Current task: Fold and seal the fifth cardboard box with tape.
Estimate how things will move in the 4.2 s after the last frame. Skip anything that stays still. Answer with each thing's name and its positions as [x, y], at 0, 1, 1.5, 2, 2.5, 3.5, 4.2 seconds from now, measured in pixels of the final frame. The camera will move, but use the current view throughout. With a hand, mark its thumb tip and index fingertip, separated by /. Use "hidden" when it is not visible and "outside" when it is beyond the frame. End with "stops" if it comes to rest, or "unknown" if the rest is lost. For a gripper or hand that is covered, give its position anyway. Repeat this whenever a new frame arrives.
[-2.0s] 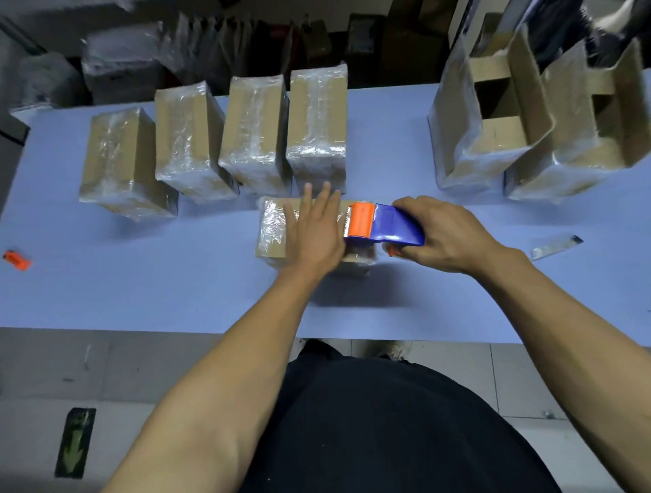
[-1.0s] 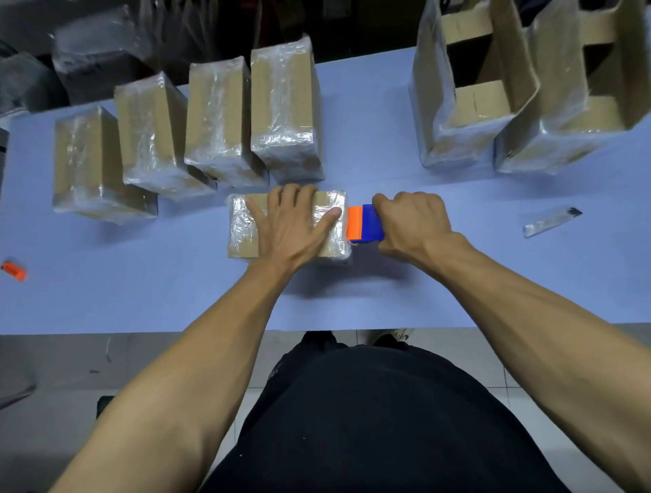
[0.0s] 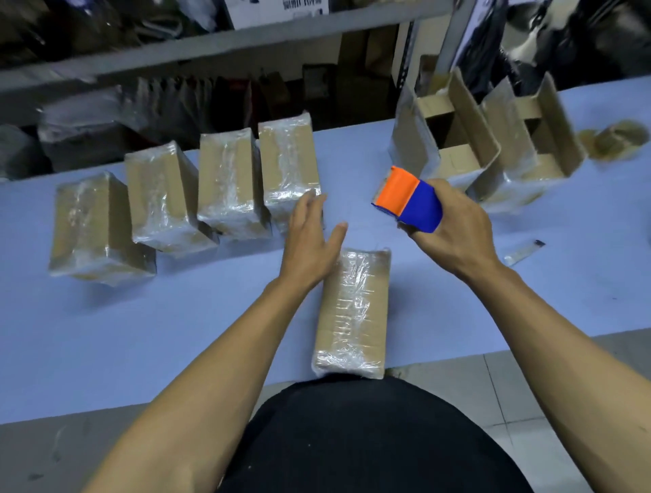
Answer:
taped cardboard box: [353, 313] [353, 313] [349, 307] [350, 306] [361, 309] [349, 269] [359, 260]
orange and blue tape dispenser: [410, 200] [408, 244] [414, 248] [425, 256] [423, 252] [422, 260] [422, 260]
left hand: [343, 223]/[327, 200] [326, 244]/[331, 249] [359, 245]/[351, 258] [363, 246]/[353, 255] [366, 248]/[357, 254] [319, 221]/[323, 221] [349, 223]/[335, 207]
right hand: [402, 224]/[419, 194] [413, 267]/[423, 244] [414, 273]/[428, 251] [436, 274]/[442, 252] [445, 273]/[448, 248] [368, 215]/[362, 217] [365, 221]/[382, 207]

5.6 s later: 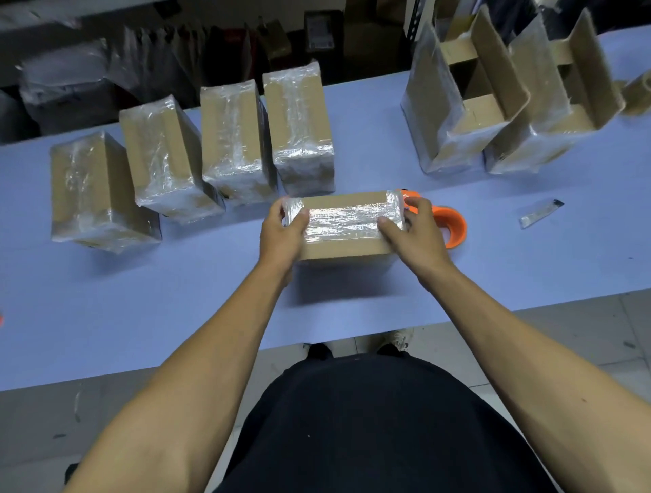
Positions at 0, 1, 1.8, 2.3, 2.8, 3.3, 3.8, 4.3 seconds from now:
taped cardboard box: [344, 227] [351, 251] [367, 260] stops
orange and blue tape dispenser: [438, 220] [431, 212] [419, 145] [402, 133] [411, 165] [408, 183] [418, 186] [442, 197]
left hand: [305, 213]/[298, 204] [356, 202]/[345, 192] [355, 152]/[353, 160] [348, 129]/[359, 137] [301, 182]/[309, 190] [330, 203]/[331, 217] [349, 189]/[346, 210] [356, 189]/[353, 209]
right hand: [380, 217]/[397, 203] [409, 201]/[420, 188] [412, 174]/[438, 150] [394, 165]/[414, 126] [416, 191]/[420, 158] [412, 208]/[417, 181] [416, 212]/[419, 182] [448, 213]/[447, 192]

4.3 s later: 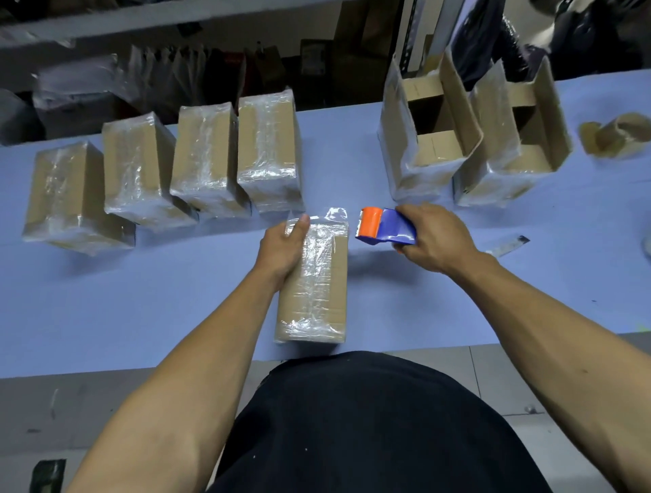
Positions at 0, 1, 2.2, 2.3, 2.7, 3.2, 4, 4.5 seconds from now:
taped cardboard box: [314, 282] [318, 289] [306, 243] [306, 242] [315, 248] [327, 248] [339, 106] [329, 119]
left hand: [308, 213]/[310, 232] [297, 228]/[296, 239] [293, 205]/[276, 187] [291, 199]/[279, 184] [304, 222]/[289, 194] [320, 257]/[315, 238] [322, 110]/[327, 105] [318, 119]/[303, 122]
right hand: [398, 243]/[400, 222] [347, 228]/[338, 236] [323, 199]/[330, 182] [329, 191]/[326, 181] [327, 207]/[332, 211] [342, 244]/[348, 229] [356, 114]/[354, 103] [347, 122]/[356, 115]

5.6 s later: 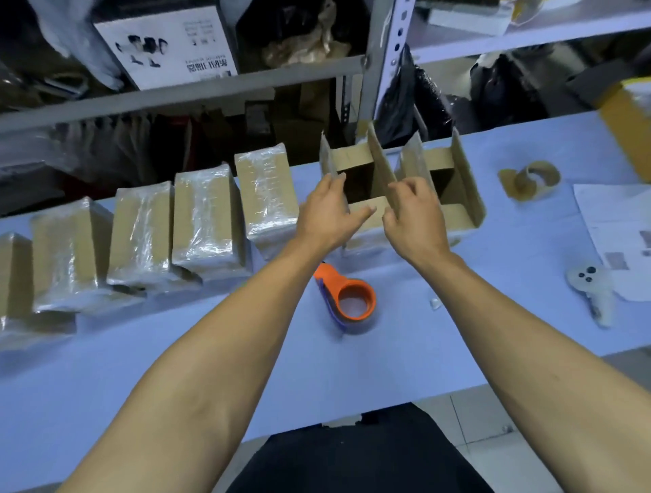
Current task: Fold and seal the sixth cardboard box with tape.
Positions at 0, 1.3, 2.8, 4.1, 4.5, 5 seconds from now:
cardboard box with flaps: [359, 191] [354, 180] [243, 354] [239, 348] [234, 366] [218, 375]
orange and blue tape dispenser: [345, 296] [345, 296] [345, 296] [314, 281] [229, 322] [220, 325]
left hand: [370, 205]/[340, 174] [348, 190]/[332, 178] [217, 363]/[206, 327] [208, 331]/[187, 310] [210, 336]/[202, 309] [150, 336]/[152, 325]
right hand: [393, 208]/[394, 187] [370, 190]/[374, 180] [255, 325]/[281, 310] [303, 312]/[331, 277] [232, 355]/[239, 316] [221, 358]/[230, 311]

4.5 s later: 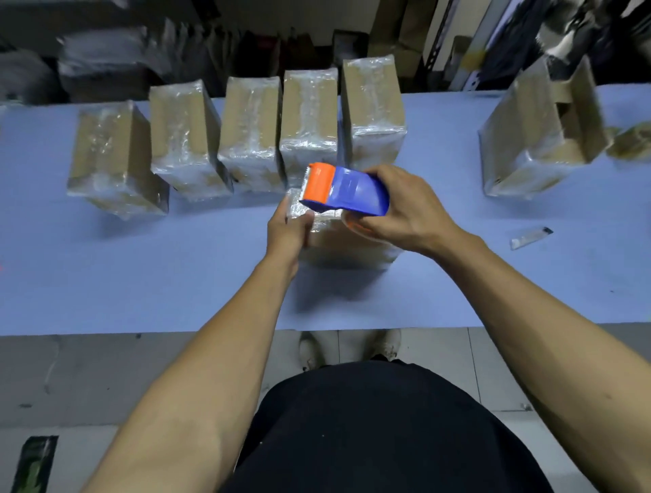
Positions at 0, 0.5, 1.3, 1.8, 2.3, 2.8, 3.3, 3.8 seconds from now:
cardboard box with flaps: [346, 232] [340, 228] [340, 228] [340, 228] [344, 223] [354, 222] [374, 221] [387, 218]
orange and blue tape dispenser: [346, 192] [338, 192] [338, 201] [346, 201] [344, 200] [433, 212] [439, 222] [457, 227]
left hand: [309, 217]/[301, 194] [267, 196]/[265, 191] [268, 216]/[273, 219] [302, 234]/[295, 241] [300, 195]/[315, 215] [299, 194]/[303, 221] [378, 206]/[353, 183] [395, 205]/[370, 186]
right hand: [352, 217]/[360, 184] [350, 210]/[349, 182] [346, 221]/[350, 194] [350, 216]/[356, 194] [348, 212]/[352, 191] [438, 231]/[440, 207] [447, 242]/[451, 217] [464, 248]/[475, 224]

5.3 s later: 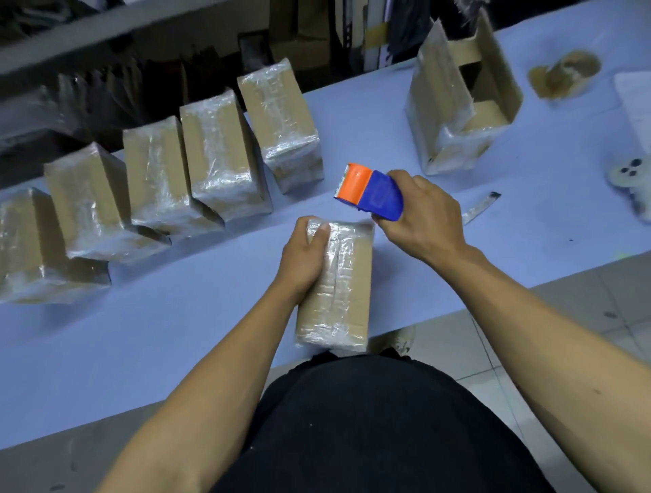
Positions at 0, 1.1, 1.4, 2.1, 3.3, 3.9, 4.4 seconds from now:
orange and blue tape dispenser: [371, 192] [374, 206] [376, 213] [416, 218] [431, 232] [404, 221] [390, 211]
left hand: [324, 224]/[324, 226] [299, 193]/[309, 210] [301, 202]/[311, 220] [301, 254]/[303, 251] [319, 215]/[316, 241] [319, 217]/[317, 242] [306, 224]/[305, 225]
right hand: [377, 211]/[388, 186] [380, 225]/[382, 187] [380, 232]/[384, 194] [418, 239]/[427, 207] [434, 256]/[442, 224] [430, 239]/[431, 217] [389, 225]/[380, 219]

